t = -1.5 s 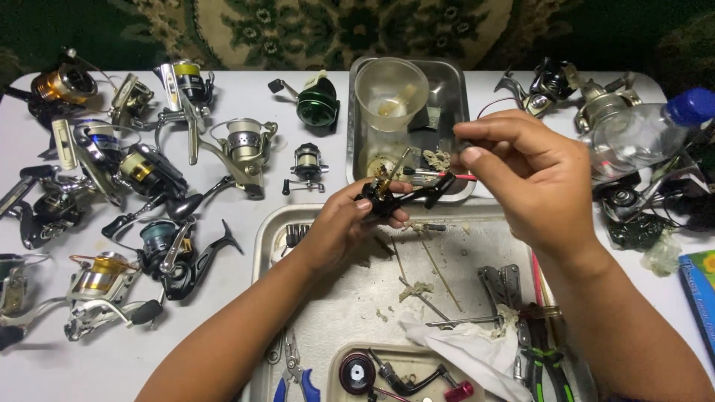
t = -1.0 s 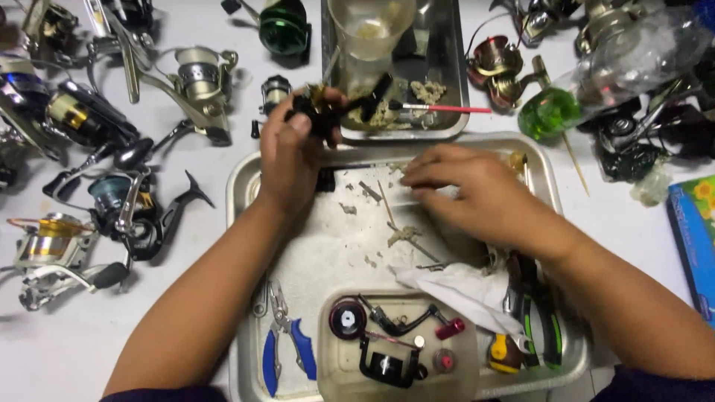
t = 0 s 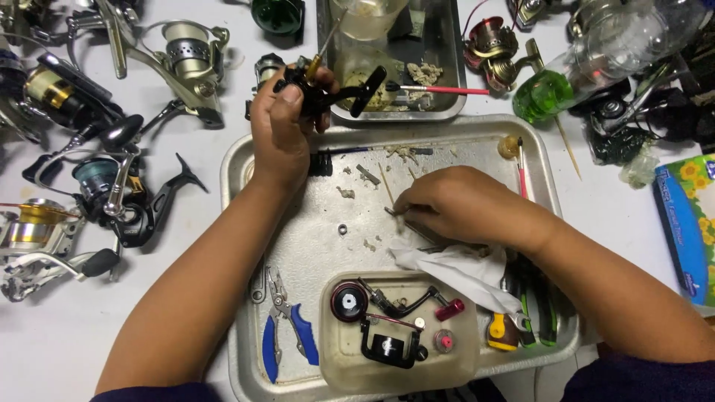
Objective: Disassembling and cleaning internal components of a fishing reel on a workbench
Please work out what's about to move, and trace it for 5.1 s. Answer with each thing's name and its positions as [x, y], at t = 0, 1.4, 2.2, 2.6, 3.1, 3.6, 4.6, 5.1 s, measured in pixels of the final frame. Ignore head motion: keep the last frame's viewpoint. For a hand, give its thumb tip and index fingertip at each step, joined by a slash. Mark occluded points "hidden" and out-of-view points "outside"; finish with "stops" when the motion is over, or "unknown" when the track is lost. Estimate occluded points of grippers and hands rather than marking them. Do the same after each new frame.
black fishing reel body: [311, 95] [367, 96] [371, 121] [372, 120] [384, 114] [358, 107] [361, 105] [346, 87]
small dirty tissue wad: [398, 213] hidden hidden [420, 92] [396, 99] [454, 34] [399, 92] [391, 143]
left hand: [294, 90]/[321, 81] [366, 92]/[368, 116] [366, 90]/[380, 126] [370, 93]/[381, 121] [385, 107]/[395, 115] [341, 75]/[373, 94] [347, 84]/[376, 96] [327, 81]/[361, 71]
right hand: [406, 218]/[396, 213] [385, 86]/[389, 78] [395, 93]/[390, 95] [426, 75]/[419, 69] [407, 93]/[403, 77] [466, 40]/[459, 22] [414, 86]/[413, 40] [409, 131]/[402, 120]

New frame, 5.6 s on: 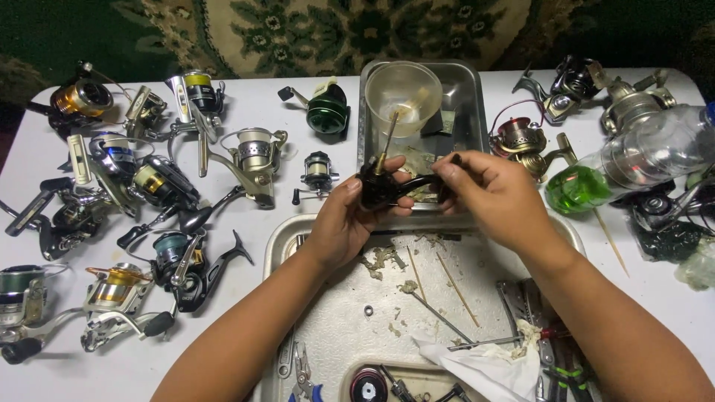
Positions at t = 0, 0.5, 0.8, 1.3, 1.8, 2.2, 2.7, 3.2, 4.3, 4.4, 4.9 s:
black fishing reel body: [382, 190] [407, 192] [412, 191] [428, 204] [433, 224] [429, 229] [428, 240] [421, 253] [390, 201] [391, 203] [391, 217]
left hand: [358, 183]/[399, 162] [390, 215]/[415, 182] [401, 220]/[416, 180] [422, 243]/[428, 186] [387, 192]/[371, 138] [396, 201]/[413, 167] [419, 244]/[437, 198] [413, 259]/[444, 224] [385, 201]/[381, 173] [384, 203]/[378, 175] [383, 227]/[387, 177]
right hand: [447, 166]/[436, 167] [451, 164]/[436, 172] [436, 171]/[430, 189] [453, 160]/[440, 169] [457, 159]/[440, 166] [457, 161]/[440, 165] [447, 168]/[432, 169] [438, 185]/[421, 179] [412, 215]/[408, 210] [408, 217]/[407, 214] [398, 234]/[398, 200]

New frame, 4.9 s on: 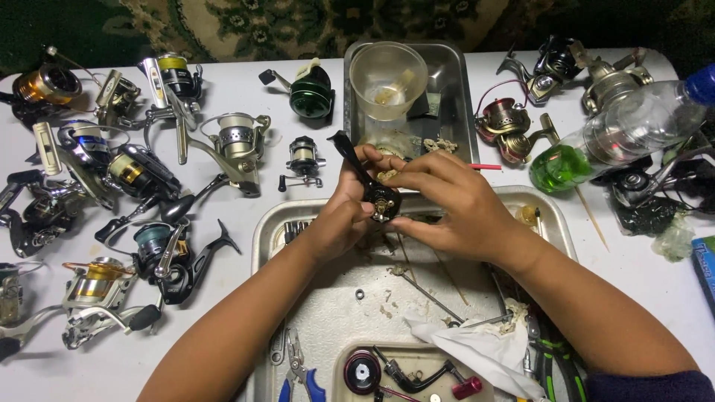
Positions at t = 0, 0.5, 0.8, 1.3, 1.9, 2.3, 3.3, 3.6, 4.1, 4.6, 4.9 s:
black fishing reel body: [381, 200] [381, 205] [381, 206] [381, 207] [386, 188] [384, 178] [366, 174] [359, 168] [356, 171] [352, 175] [352, 181]
crumpled white tissue: [485, 349] [485, 349] [485, 349] [485, 349] [485, 349] [485, 349] [485, 349] [485, 349] [542, 378] [507, 390] outside
left hand: [372, 210]/[376, 159] [373, 207]/[386, 148] [370, 216]/[389, 146] [373, 219]/[393, 145] [373, 207]/[383, 133] [375, 187]/[372, 134] [372, 176]/[364, 137] [359, 167]/[346, 132] [352, 170]/[345, 126] [346, 166]/[343, 151] [347, 168]/[347, 161]
right hand: [388, 216]/[387, 181] [386, 223]/[387, 191] [387, 224]/[387, 193] [388, 222]/[387, 196] [394, 209]/[392, 176] [405, 183]/[406, 171] [463, 187]/[446, 141] [474, 294]/[456, 270] [578, 390]/[548, 372] [502, 378]/[497, 355] [467, 364]/[454, 354]

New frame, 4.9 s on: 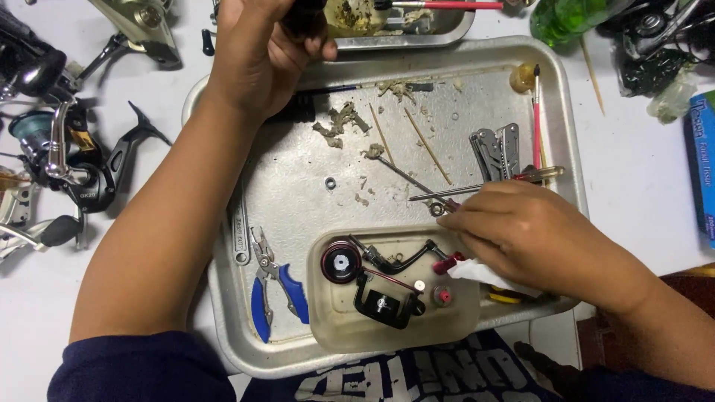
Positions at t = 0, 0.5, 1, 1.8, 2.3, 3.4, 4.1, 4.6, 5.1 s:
black fishing reel body: [304, 16] [301, 25] [305, 4] [238, 25] [232, 26] [262, 39] [287, 62] [294, 67] [324, 106]
long screwdriver with red and clear handle: [492, 185] [491, 185] [503, 180] [470, 121] hidden [567, 63] [465, 73] [459, 83] [466, 123]
crumpled white tissue: [487, 275] [508, 255] stops
small dirty tissue wad: [374, 151] [374, 151] [374, 151] [374, 151] [377, 148] [422, 160] stops
clump of dirty tissue scraps: [341, 123] [341, 123] [341, 123] [341, 123] [348, 121] [420, 125] stops
left hand: outside outside/[297, 4] outside [233, 4]/outside [227, 3]/outside [272, 29]/outside [322, 82]/[303, 11] [325, 90]/[313, 22] [346, 136]/[349, 105]
right hand: [454, 237]/[441, 229] [555, 178]/[529, 150] [557, 187]/[552, 168] [472, 131]/[461, 116] [394, 151]/[370, 141] [583, 86]/[575, 71] [501, 99]/[474, 76] [493, 109]/[462, 81] [489, 136]/[449, 123]

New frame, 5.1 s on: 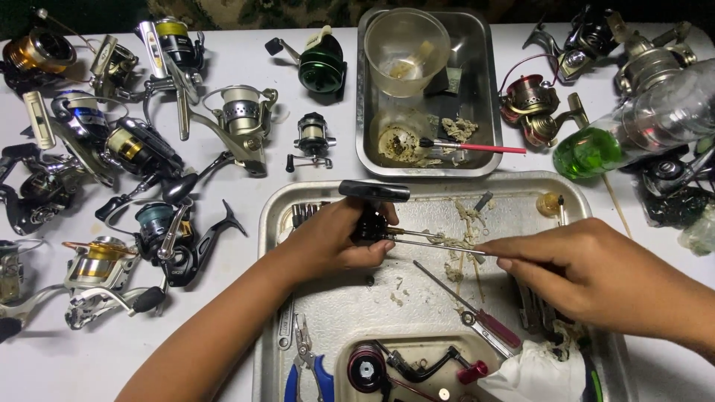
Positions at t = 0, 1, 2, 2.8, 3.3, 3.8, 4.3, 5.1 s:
black fishing reel body: [371, 224] [363, 226] [365, 233] [358, 224] [353, 222] [362, 225] [364, 230] [367, 206]
long screwdriver with red and clear handle: [492, 255] [485, 252] [473, 252] [484, 247] [479, 241] [498, 251] [515, 260] [493, 238]
left hand: [387, 251]/[392, 224] [379, 248]/[385, 230] [384, 260]/[389, 223] [378, 243]/[378, 226] [384, 240]/[384, 221] [391, 247]/[389, 235] [391, 253]/[389, 237] [393, 229]/[391, 206]
right hand: [513, 268]/[478, 250] [526, 248]/[476, 243] [504, 268]/[463, 246] [526, 242]/[460, 237] [511, 257]/[472, 235] [546, 265]/[491, 235] [527, 257]/[488, 247] [518, 256]/[504, 259]

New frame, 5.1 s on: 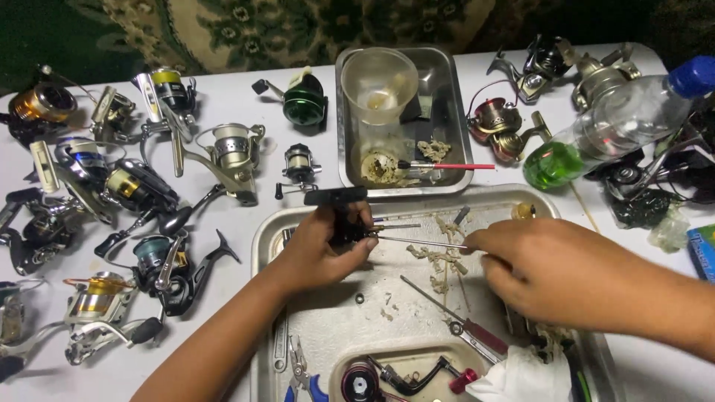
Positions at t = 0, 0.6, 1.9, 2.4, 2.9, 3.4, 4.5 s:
black fishing reel body: [349, 226] [357, 240] [358, 248] [350, 238] [356, 242] [358, 234] [350, 239]
long screwdriver with red and clear handle: [467, 248] [485, 254] [473, 267] [472, 259] [475, 257] [480, 257] [484, 263]
left hand: [374, 245]/[371, 224] [378, 260]/[378, 237] [378, 267]/[374, 255] [371, 256]/[370, 221] [371, 260]/[374, 232] [379, 256]/[381, 228] [371, 260]/[373, 243]
right hand: [490, 263]/[479, 267] [499, 259]/[469, 250] [480, 262]/[454, 269] [484, 272]/[470, 262] [525, 243]/[453, 245] [492, 266]/[467, 259] [500, 267]/[462, 268]

